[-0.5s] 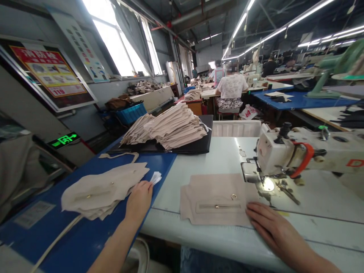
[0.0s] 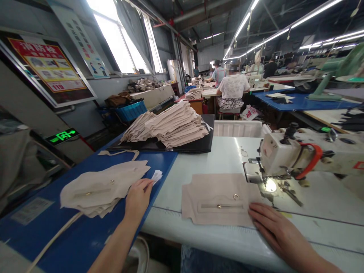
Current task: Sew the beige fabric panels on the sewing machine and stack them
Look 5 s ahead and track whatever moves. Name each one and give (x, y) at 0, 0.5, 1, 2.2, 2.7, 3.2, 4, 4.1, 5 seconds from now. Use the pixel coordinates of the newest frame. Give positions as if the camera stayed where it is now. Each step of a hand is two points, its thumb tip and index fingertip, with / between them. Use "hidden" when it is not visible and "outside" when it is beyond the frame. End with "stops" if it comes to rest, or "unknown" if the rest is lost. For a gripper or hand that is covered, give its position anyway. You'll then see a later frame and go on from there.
beige fabric panel with zipper: (219, 200) (219, 200) (219, 200) (213, 194) (216, 194) (216, 193) (215, 194) (216, 194) (222, 189)
small white label strip: (152, 180) (179, 184) (261, 216) (255, 199) (258, 195) (257, 194) (244, 188) (244, 188) (249, 183)
left hand: (151, 182)/(153, 184) (172, 192)/(178, 186) (253, 224)/(261, 216) (248, 194)/(255, 197) (249, 192)/(255, 195) (250, 193)/(256, 194) (252, 195)/(255, 193) (256, 197)/(257, 194) (264, 194)/(266, 192)
right hand: (256, 225)/(246, 214) (257, 221)/(246, 216) (261, 208)/(253, 215) unknown

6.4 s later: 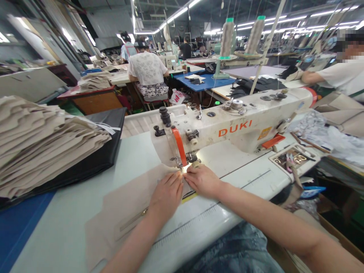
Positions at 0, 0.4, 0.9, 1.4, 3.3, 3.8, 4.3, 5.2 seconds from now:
left hand: (181, 183)/(185, 177) (182, 182)/(184, 176) (182, 181)/(184, 175) (176, 182)/(179, 177) outside unknown
right hand: (185, 180)/(186, 180) (185, 179)/(186, 179) (186, 180)/(187, 181) (187, 181)/(189, 184) (181, 213)/(172, 216) (182, 212)/(177, 214) stops

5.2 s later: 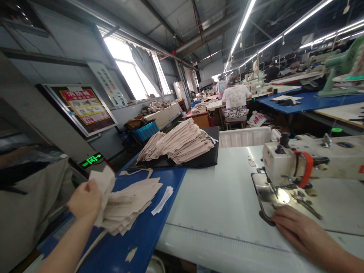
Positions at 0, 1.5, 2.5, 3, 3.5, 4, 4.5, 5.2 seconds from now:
beige fabric panel with zipper: hidden (225, 210) (227, 207) (227, 207) (227, 207) (227, 207) (230, 201) (230, 199)
small white label strip: hidden hidden hidden (173, 193) (250, 216) (258, 208) (262, 200) (268, 201)
right hand: (277, 224)/(270, 224) (271, 234)/(260, 223) (281, 234)/(271, 224) (280, 228)/(270, 222) (248, 209)/(248, 215) (265, 205)/(262, 209) (276, 235)/(267, 220) (276, 234)/(268, 220)

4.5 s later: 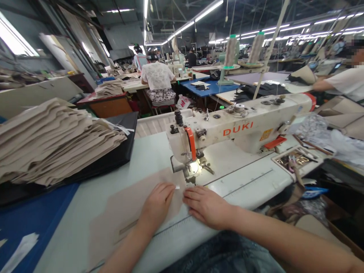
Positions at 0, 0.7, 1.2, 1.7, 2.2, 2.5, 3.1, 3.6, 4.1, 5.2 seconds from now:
beige fabric panel with zipper: (134, 214) (134, 211) (134, 210) (135, 210) (135, 209) (134, 209) (135, 211) (139, 206) (144, 205) (149, 194)
small white label strip: (176, 187) (182, 185) hidden hidden hidden hidden (171, 185) (172, 183) (175, 182) (176, 175)
left hand: (172, 189)/(176, 189) (176, 187)/(183, 186) (176, 186)/(184, 186) (175, 186)/(183, 185) (174, 186)/(183, 185) (174, 186)/(184, 185) (180, 193)/(185, 184) (182, 190)/(186, 182) (186, 189)/(189, 180) (188, 180)/(191, 173)
right hand: (187, 214)/(182, 203) (187, 213)/(182, 203) (187, 212)/(183, 204) (188, 212)/(182, 203) (188, 211)/(183, 204) (188, 196)/(186, 196) (188, 189)/(187, 188) (189, 183)/(188, 182) (192, 181)/(193, 182) (192, 174)/(193, 177)

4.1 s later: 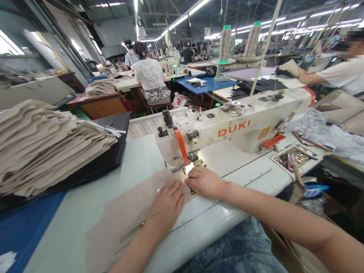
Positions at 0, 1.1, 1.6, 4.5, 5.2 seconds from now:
beige fabric panel with zipper: (134, 216) (139, 204) (139, 202) hidden hidden
small white label strip: (169, 187) (171, 179) hidden hidden hidden
left hand: (182, 194)/(185, 184) (183, 184)/(187, 176) (182, 182)/(185, 175) unknown
right hand: (188, 185)/(189, 186) (187, 177)/(189, 180) (188, 178)/(191, 181) (187, 214)/(182, 208) (184, 205)/(182, 209)

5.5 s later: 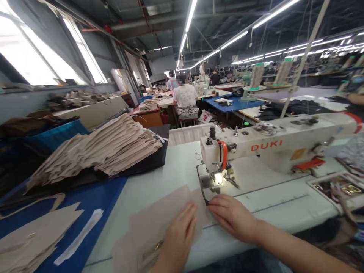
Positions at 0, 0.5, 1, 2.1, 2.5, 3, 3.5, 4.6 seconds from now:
beige fabric panel with zipper: (156, 231) (168, 215) (173, 217) (173, 217) (168, 212) (171, 211) (173, 208) (172, 207)
small white label strip: hidden hidden hidden (114, 219) (203, 196) (197, 194) (198, 191) (194, 191)
left hand: (193, 219)/(198, 206) (201, 214)/(201, 197) (88, 232)/(89, 230) (111, 228)/(116, 221) (198, 196)/(203, 198) (201, 198)/(209, 199) (204, 193)/(210, 193) (204, 195)/(211, 194)
right hand: (215, 215)/(206, 213) (212, 217)/(205, 214) (214, 218)/(208, 214) (213, 216)/(206, 213) (214, 219)/(207, 210) (215, 221)/(208, 207) (214, 222)/(208, 208) (216, 211)/(211, 205)

